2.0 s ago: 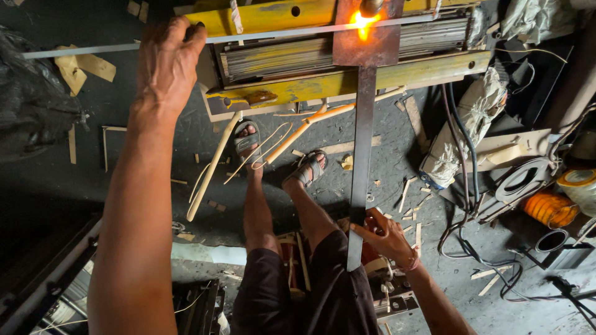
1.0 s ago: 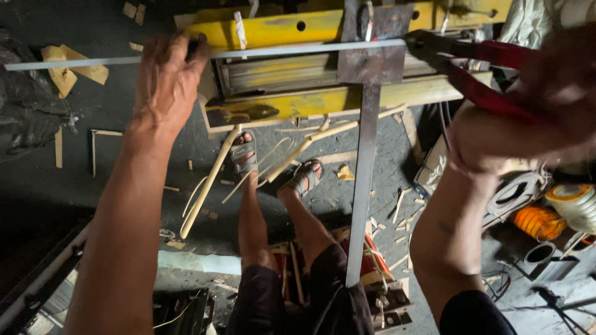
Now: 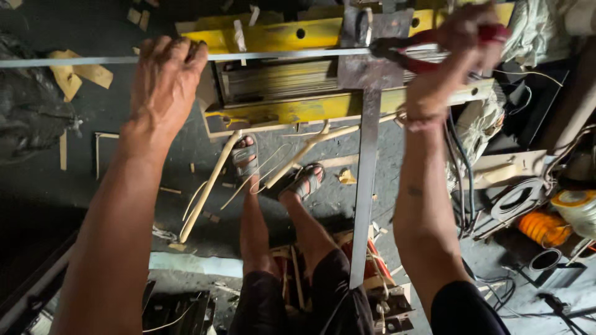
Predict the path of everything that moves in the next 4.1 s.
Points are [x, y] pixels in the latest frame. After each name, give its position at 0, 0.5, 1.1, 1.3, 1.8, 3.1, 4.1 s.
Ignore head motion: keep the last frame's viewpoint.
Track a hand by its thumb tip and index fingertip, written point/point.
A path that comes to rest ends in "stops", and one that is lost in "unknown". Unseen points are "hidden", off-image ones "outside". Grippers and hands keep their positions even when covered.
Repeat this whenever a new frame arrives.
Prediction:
red-handled pliers: [413, 50] [412, 45] [423, 54] [402, 51] [409, 50] [431, 78] [431, 70]
long-handled flat metal paddle: [370, 140] [370, 140] [370, 140] [370, 140] [370, 140] [370, 140] [359, 131]
left hand: [189, 69]/[197, 53] [186, 62]/[195, 47] [189, 62]/[193, 51] [190, 59]/[195, 46] [191, 62]/[196, 52] [173, 64]/[186, 49] [177, 59]/[189, 45]
right hand: [472, 37]/[469, 26] [475, 30]/[477, 0] [486, 49]/[474, 36] [462, 48]/[449, 29] [499, 38]/[486, 23] [461, 93]/[430, 97] [350, 249]/[347, 242]

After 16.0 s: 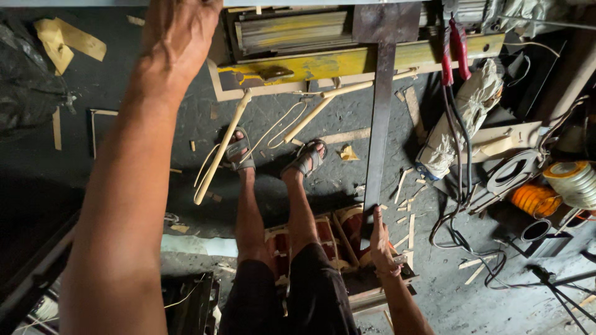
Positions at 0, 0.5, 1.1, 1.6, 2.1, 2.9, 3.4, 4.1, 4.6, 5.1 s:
long-handled flat metal paddle: [381, 98] [379, 97] [376, 97] [376, 97] [375, 97] [374, 98] [373, 99] [369, 100] [369, 101] [376, 97]
right hand: [377, 215]/[376, 211] [373, 216]/[375, 208] [370, 224]/[376, 204] [371, 225]/[376, 204] [371, 223]/[376, 203] [369, 219]/[375, 202] [368, 223]/[370, 207] [370, 230]/[373, 210] [368, 232]/[368, 213] [356, 215]/[358, 218]

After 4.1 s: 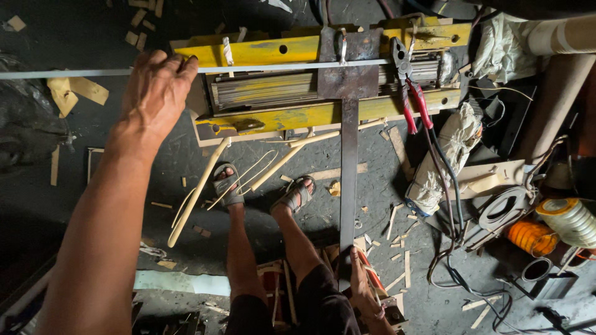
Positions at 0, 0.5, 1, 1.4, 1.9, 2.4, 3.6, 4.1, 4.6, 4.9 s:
long thin silver metal strip: [201, 70] [201, 70] [203, 70] [205, 69] [203, 69] [204, 68] [205, 70] [205, 72] [222, 73] [226, 74]
long-handled flat metal paddle: [349, 144] [349, 145] [356, 141] [358, 139] [356, 141] [359, 137] [357, 140] [354, 143] [363, 152] [364, 156]
left hand: [179, 76]/[190, 60] [177, 77]/[191, 59] [184, 76]/[192, 63] [186, 74]/[194, 60] [188, 75]/[193, 62] [194, 75]/[196, 62] [193, 74]/[196, 62] [188, 78]/[194, 61] [201, 74]/[199, 67] [218, 63]/[229, 49]
right hand: [352, 273]/[355, 252] [352, 275]/[350, 255] [339, 257]/[342, 259] [339, 258]/[340, 266] [336, 261]/[340, 263] [339, 260]/[340, 264] [335, 258]/[338, 265] [336, 269]/[338, 256] [338, 265]/[338, 260] [338, 270]/[337, 264]

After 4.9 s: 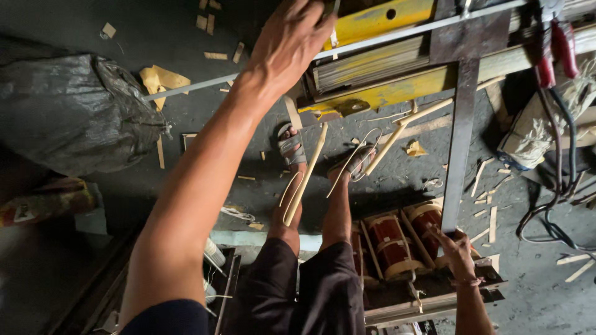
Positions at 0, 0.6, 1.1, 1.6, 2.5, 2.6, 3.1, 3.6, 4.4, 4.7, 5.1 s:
long-handled flat metal paddle: [463, 110] [463, 109] [465, 111] [462, 110] [456, 115] [456, 114] [450, 108] [451, 108] [438, 115] [431, 123] [441, 129]
left hand: [315, 36]/[326, 18] [318, 28]/[316, 26] unknown
right hand: [435, 233]/[432, 227] [433, 231]/[432, 227] [434, 234]/[432, 231] [431, 231]/[430, 231] [426, 230]/[429, 234] [427, 233]/[431, 230] [428, 229]/[430, 223] [432, 227]/[438, 225] [410, 226]/[414, 221] [404, 229]/[409, 223] [414, 238]/[417, 232]

